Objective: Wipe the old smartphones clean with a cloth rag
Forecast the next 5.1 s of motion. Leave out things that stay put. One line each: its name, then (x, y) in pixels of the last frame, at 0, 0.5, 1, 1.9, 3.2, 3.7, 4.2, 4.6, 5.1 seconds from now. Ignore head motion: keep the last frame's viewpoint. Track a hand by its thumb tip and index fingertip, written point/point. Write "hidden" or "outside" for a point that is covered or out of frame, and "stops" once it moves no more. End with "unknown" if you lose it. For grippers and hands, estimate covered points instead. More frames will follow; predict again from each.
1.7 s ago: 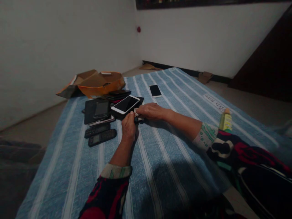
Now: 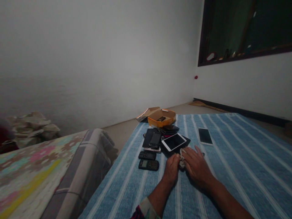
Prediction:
small whitish cloth rag: (182, 159) (193, 160) (182, 161) (200, 158) (182, 156) (186, 155) (184, 156) (193, 154) (184, 153)
right hand: (187, 161)/(180, 156) (197, 158)/(192, 153) (187, 163)/(179, 157) (204, 155)/(198, 150) (189, 162)/(180, 156) (192, 159)/(184, 157) (191, 159)/(183, 159) (197, 157)/(190, 156) (190, 158)/(182, 158)

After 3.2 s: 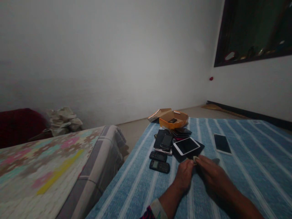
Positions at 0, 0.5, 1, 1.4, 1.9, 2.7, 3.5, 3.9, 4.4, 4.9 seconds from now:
small whitish cloth rag: (195, 160) (199, 160) (198, 160) (208, 160) (198, 158) (199, 159) (196, 159) (196, 163) (198, 163) (213, 159)
left hand: (192, 159)/(198, 167) (192, 159)/(197, 169) (193, 159)/(196, 169) (192, 160)/(196, 169) (193, 158)/(198, 166) (193, 158)/(198, 163) (193, 157)/(198, 160) (195, 158)/(196, 155) (195, 159)/(197, 161) (194, 158)/(196, 166)
right hand: (203, 168)/(192, 160) (206, 165)/(197, 162) (205, 165)/(196, 163) (212, 164)/(203, 162) (204, 163)/(195, 162) (205, 164)/(198, 163) (203, 164)/(195, 164) (198, 164)/(191, 163) (201, 165)/(194, 164) (215, 160)/(207, 159)

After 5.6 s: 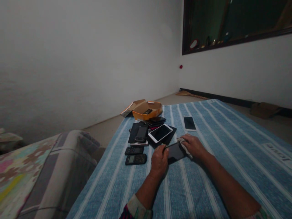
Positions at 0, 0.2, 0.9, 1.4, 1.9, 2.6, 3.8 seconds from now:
small whitish cloth rag: (185, 147) (183, 149) (179, 146) (168, 150) (177, 150) (167, 151) (167, 152)
left hand: (167, 149)/(169, 148) (175, 159)/(170, 147) (172, 170)/(167, 147) (172, 165)/(166, 144) (173, 168)/(167, 146) (172, 166)/(168, 146) (171, 164)/(169, 148)
right hand: (183, 142)/(178, 141) (183, 143)/(178, 143) (184, 152)/(179, 144) (171, 156)/(167, 149) (184, 156)/(174, 149) (170, 158)/(163, 152) (168, 159)/(163, 152)

